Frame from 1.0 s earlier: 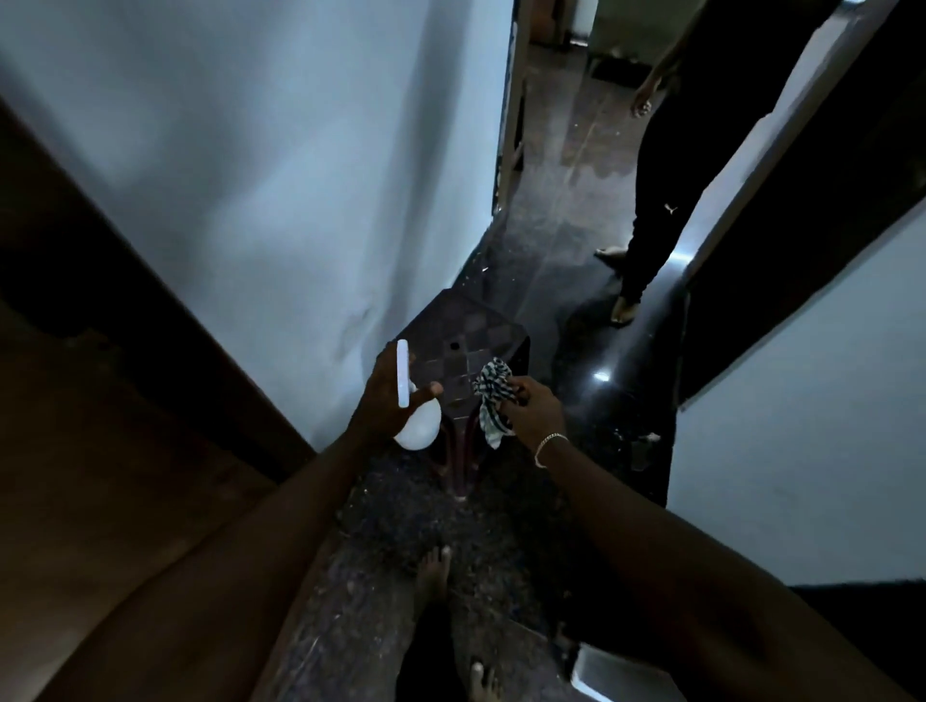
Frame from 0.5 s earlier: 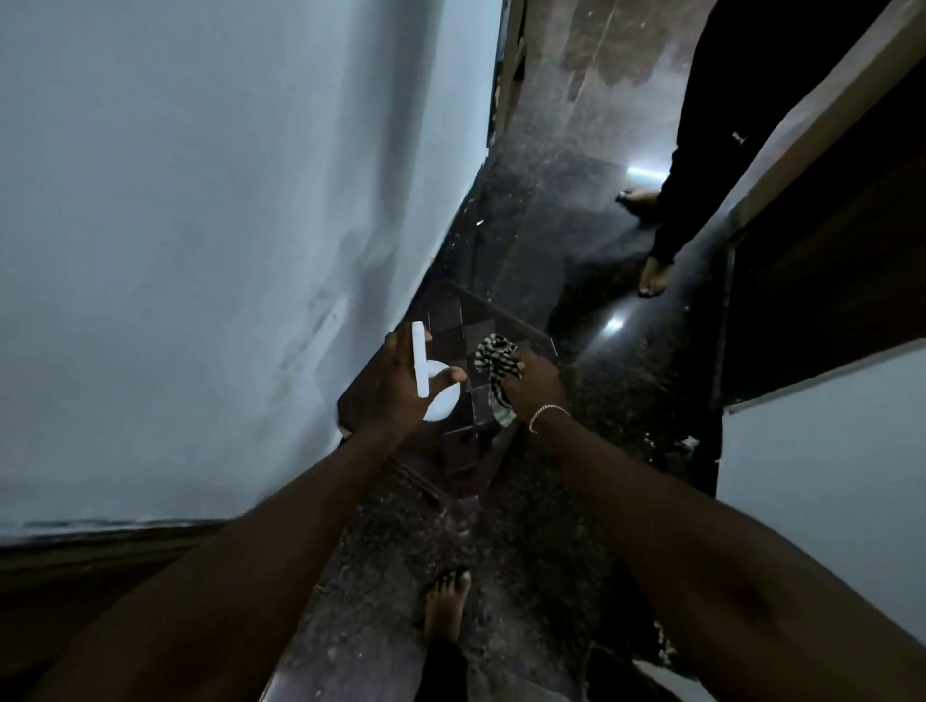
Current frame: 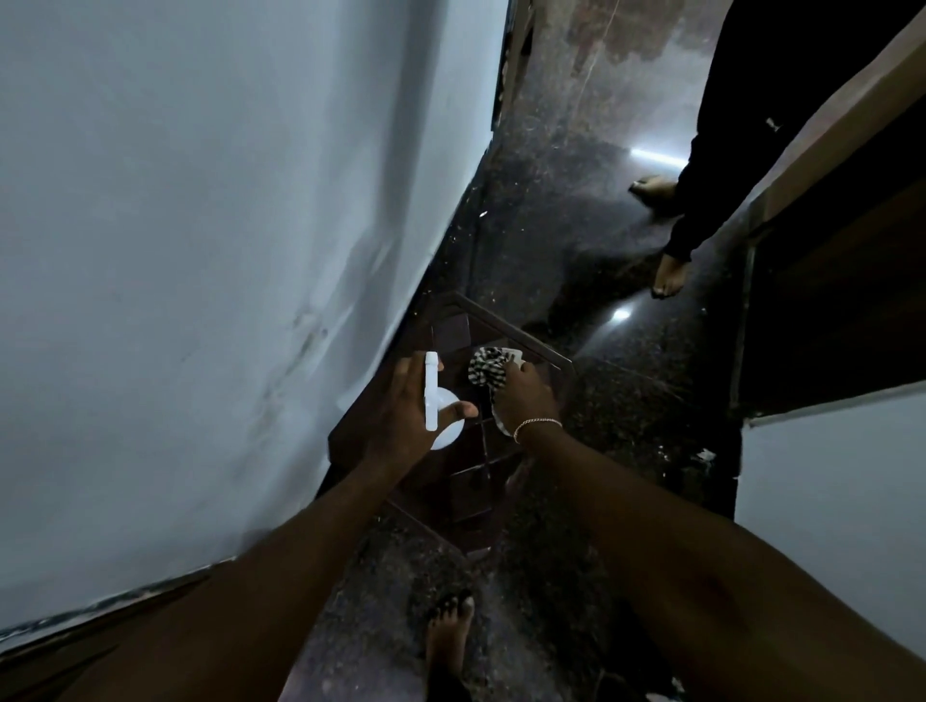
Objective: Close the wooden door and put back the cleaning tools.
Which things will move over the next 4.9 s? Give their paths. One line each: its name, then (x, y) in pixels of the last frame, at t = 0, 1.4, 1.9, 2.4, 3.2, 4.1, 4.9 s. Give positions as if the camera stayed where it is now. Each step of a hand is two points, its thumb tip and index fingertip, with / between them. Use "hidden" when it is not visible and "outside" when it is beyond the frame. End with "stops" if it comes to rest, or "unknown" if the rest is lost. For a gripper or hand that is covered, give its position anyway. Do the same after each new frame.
white spray bottle: (441, 411) (433, 455) (433, 455) hidden hidden hidden hidden
black and white checkered cloth: (492, 372) (521, 471) (521, 471) hidden hidden hidden hidden
right hand: (503, 391)/(505, 377) outside unknown

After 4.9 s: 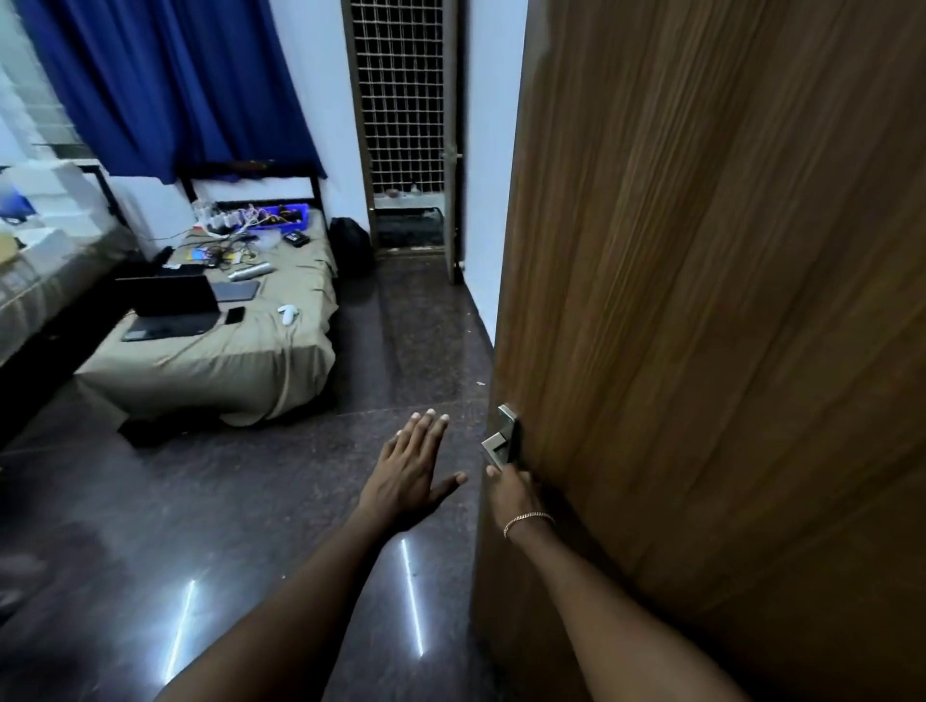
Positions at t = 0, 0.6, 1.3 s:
wooden door with metal handle: (716, 333) (634, 500) hidden
left hand: (464, 472)/(440, 416) (390, 701)/(336, 623) outside
right hand: (492, 468)/(498, 478) (394, 612)/(413, 609) outside

